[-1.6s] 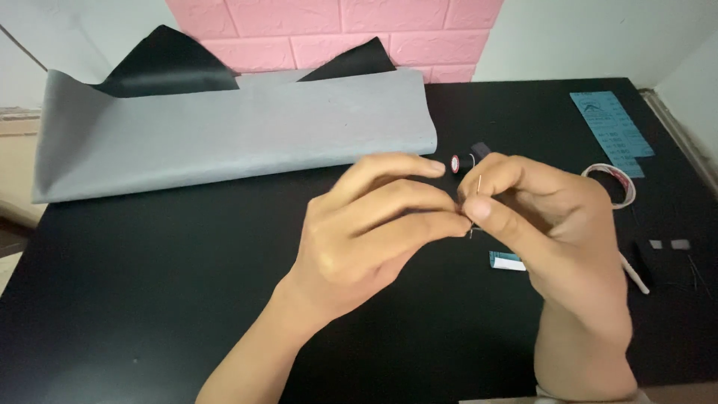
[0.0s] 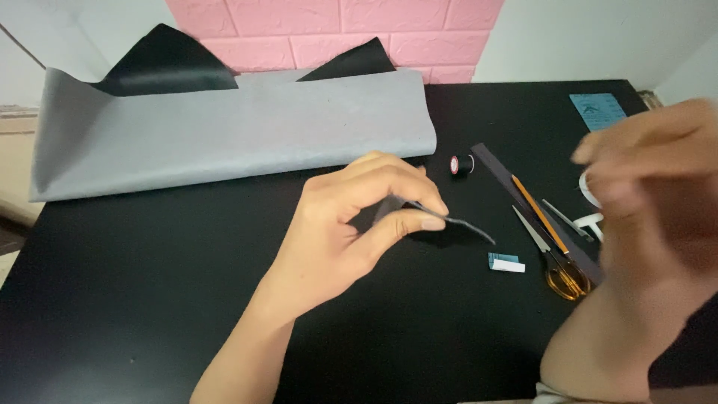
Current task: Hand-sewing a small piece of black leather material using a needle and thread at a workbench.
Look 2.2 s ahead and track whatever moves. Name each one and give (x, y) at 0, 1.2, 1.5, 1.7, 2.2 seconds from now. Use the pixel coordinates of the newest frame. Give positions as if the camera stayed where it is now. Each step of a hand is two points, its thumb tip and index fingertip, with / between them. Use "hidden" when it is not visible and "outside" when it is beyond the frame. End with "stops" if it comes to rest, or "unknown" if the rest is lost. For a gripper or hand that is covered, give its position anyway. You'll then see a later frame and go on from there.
small black leather piece: (447, 220) (458, 283) (446, 246) (438, 257) (445, 262)
sewing needle with thread: hidden (464, 273) (467, 249) (463, 241) (468, 236)
left hand: (438, 218)/(440, 217) (438, 250)/(458, 269) (455, 257)/(452, 247) (454, 250)/(451, 238) (454, 244)/(454, 225)
right hand: (608, 174)/(598, 166) (493, 212)/(477, 257) (525, 204)/(482, 246) (513, 191)/(477, 236) (504, 181)/(482, 220)

